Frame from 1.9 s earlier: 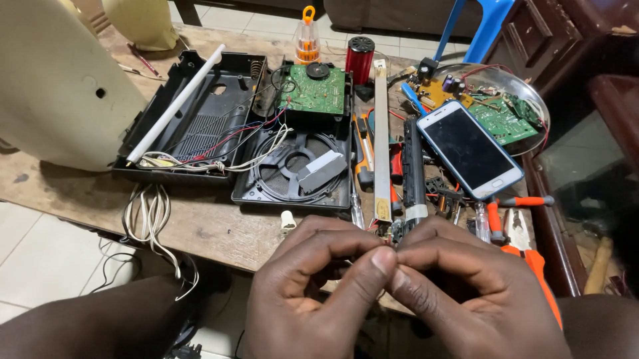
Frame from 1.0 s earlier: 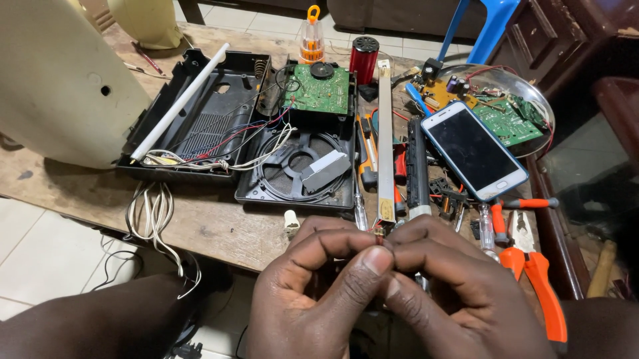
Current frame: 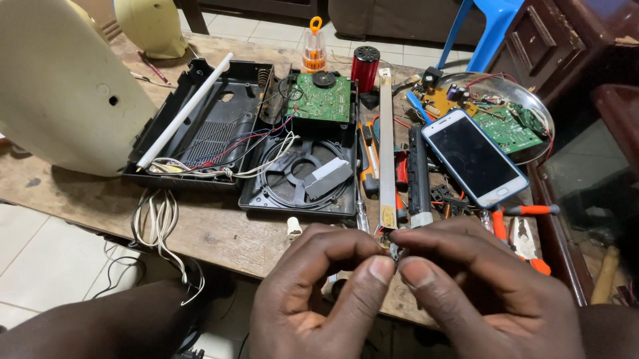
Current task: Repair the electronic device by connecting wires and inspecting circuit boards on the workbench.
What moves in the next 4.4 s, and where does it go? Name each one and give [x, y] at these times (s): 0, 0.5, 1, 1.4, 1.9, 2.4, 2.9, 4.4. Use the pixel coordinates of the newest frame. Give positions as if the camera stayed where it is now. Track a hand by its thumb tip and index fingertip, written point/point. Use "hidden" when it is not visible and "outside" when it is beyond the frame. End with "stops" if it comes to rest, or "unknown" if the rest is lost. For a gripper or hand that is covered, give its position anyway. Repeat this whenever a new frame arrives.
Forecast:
small black battery with red leads: [387, 251] [395, 260] [429, 279] [453, 293] [462, 292] [436, 299] [407, 293] [438, 298]
translucent glue stick: [332, 278] [332, 278] [332, 278] [332, 278] [344, 248] [327, 239] [331, 241] hidden
left hand: [385, 260]/[384, 256] [391, 269]/[389, 274] [367, 257]/[364, 247] [329, 249]/[329, 250] [337, 257]/[326, 232] [338, 245]/[326, 210] [323, 233]/[313, 192] [339, 240]/[350, 210]
right hand: [409, 267]/[400, 235] [405, 278]/[399, 251] [373, 287]/[352, 275] [492, 234]/[466, 225] [493, 233]/[478, 219] [470, 249]/[458, 236] [422, 260]/[407, 247] [468, 234]/[460, 226]

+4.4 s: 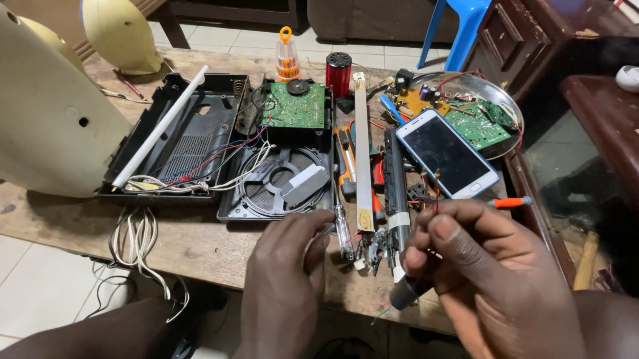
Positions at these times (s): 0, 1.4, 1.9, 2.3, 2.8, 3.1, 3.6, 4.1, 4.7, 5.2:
small black battery with red leads: [408, 291] [450, 284] [364, 257] [324, 213] stops
long aluminium lamp housing: [362, 153] [375, 139] [293, 130] [169, 111] [89, 152] [135, 194] [213, 204] [296, 196] [368, 238] [312, 236]
left hand: [321, 242]/[330, 211] [377, 187]/[345, 163] [294, 214]/[300, 171] [266, 200]/[253, 178] [246, 206]/[214, 172] [160, 191]/[144, 182] [8, 221]/[24, 224] [160, 221]/[174, 247] [317, 354]/[332, 337] [336, 234]/[330, 233]
right hand: [441, 227]/[433, 220] [477, 194]/[463, 198] [383, 178]/[376, 183] [356, 153]/[365, 138] [326, 231]/[314, 226] [368, 205]/[356, 195] [425, 176]/[421, 162] [512, 152]/[513, 139] [467, 152]/[467, 142] [381, 173]/[382, 142]

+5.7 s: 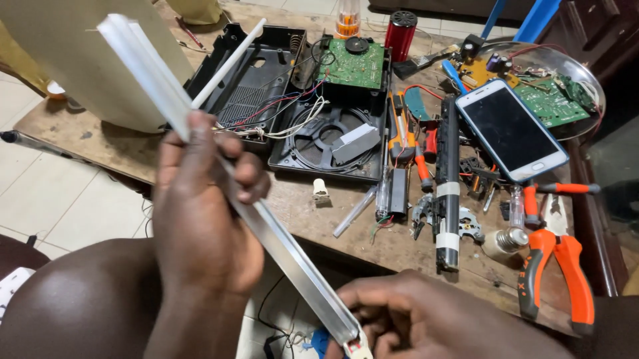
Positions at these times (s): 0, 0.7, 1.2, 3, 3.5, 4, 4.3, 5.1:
long aluminium lamp housing: [236, 187] [146, 193] [142, 206] [91, 222] [66, 230] [63, 217] [139, 94] [215, 94]
green-wrapped circuit board with wires: hidden [306, 312] [321, 334] hidden [304, 300] [452, 322] [461, 298] [428, 261]
left hand: [202, 120]/[210, 126] [46, 114]/[84, 121] [17, 117]/[59, 122] outside outside outside [147, 61]/[145, 71] [250, 72]/[236, 53]
right hand: [337, 322]/[312, 330] outside/[321, 350] outside unknown

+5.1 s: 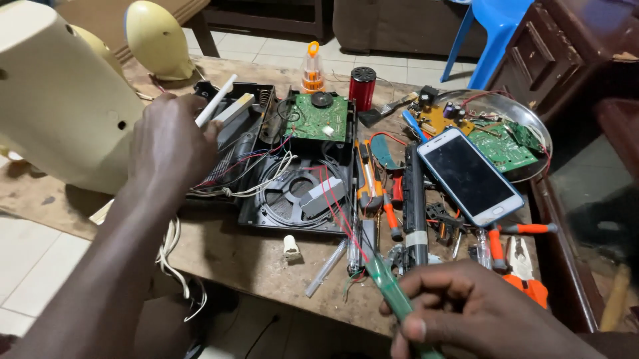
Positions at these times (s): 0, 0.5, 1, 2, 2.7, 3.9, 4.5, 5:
long aluminium lamp housing: [185, 150] [185, 163] stops
green-wrapped circuit board with wires: [401, 307] [345, 317] [322, 268] [334, 270] [342, 275] [338, 259] [343, 255] [352, 267]
left hand: [221, 125]/[208, 108] [358, 252]/[368, 278] [308, 240]/[334, 264] [325, 244]/[349, 231] [328, 247]/[340, 227] [353, 255]/[353, 253] [347, 255]/[353, 255] [353, 261]/[353, 240]
right hand: [400, 321]/[398, 332] [357, 294]/[338, 312] [325, 328]/[312, 305] [357, 283]/[355, 295] [361, 296]/[346, 294] [361, 306]/[366, 286] [368, 300]/[380, 291] [367, 312]/[367, 286]

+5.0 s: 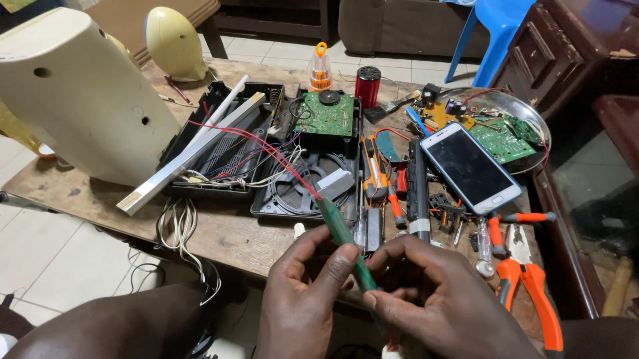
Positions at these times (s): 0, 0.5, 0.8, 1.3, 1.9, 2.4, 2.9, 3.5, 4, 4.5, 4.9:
green-wrapped circuit board with wires: [351, 255] [361, 265] [348, 256] [345, 246] [343, 246] [343, 244] [345, 245] [335, 244] [341, 254] [339, 251] [348, 252]
left hand: [352, 248]/[352, 230] [352, 251]/[358, 228] [335, 244]/[346, 223] [346, 251]/[349, 217] [349, 253]/[348, 225] [348, 251]/[347, 224] [355, 253]/[353, 229] [348, 247]/[342, 238] [349, 248]/[343, 237] [345, 245]/[337, 235] [356, 251]/[349, 230]
right hand: [366, 298]/[366, 274] [376, 288]/[373, 273] [371, 304]/[365, 276] [363, 295]/[367, 265] [369, 278]/[368, 264] [367, 275]/[375, 257] [374, 270]/[371, 264] [371, 271]/[368, 275] [375, 273]/[376, 286] [381, 269]/[372, 261] [371, 282]/[370, 271]

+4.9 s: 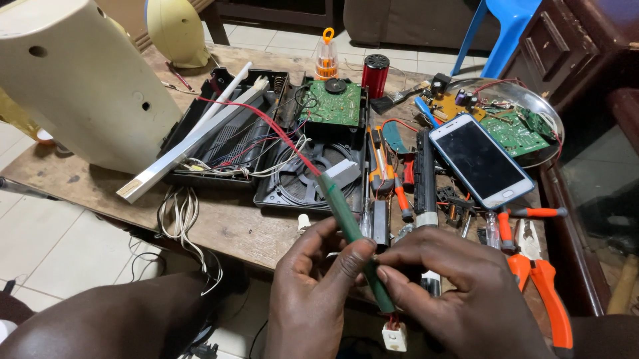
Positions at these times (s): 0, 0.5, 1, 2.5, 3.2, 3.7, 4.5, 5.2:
green-wrapped circuit board with wires: [356, 242] [370, 245] [382, 259] [408, 264] [399, 261] [395, 257] [393, 266] [382, 262]
left hand: [365, 242]/[357, 221] [379, 259]/[369, 222] [398, 281]/[382, 262] [409, 289]/[412, 250] [404, 286]/[406, 247] [402, 282]/[405, 245] [409, 283]/[410, 254] [397, 276]/[400, 252]
right hand: [380, 273]/[379, 262] [390, 271]/[391, 268] [399, 251]/[396, 231] [432, 247]/[435, 242] [421, 244]/[425, 247] [428, 241]/[421, 234] [422, 252]/[421, 247] [409, 238]/[400, 244]

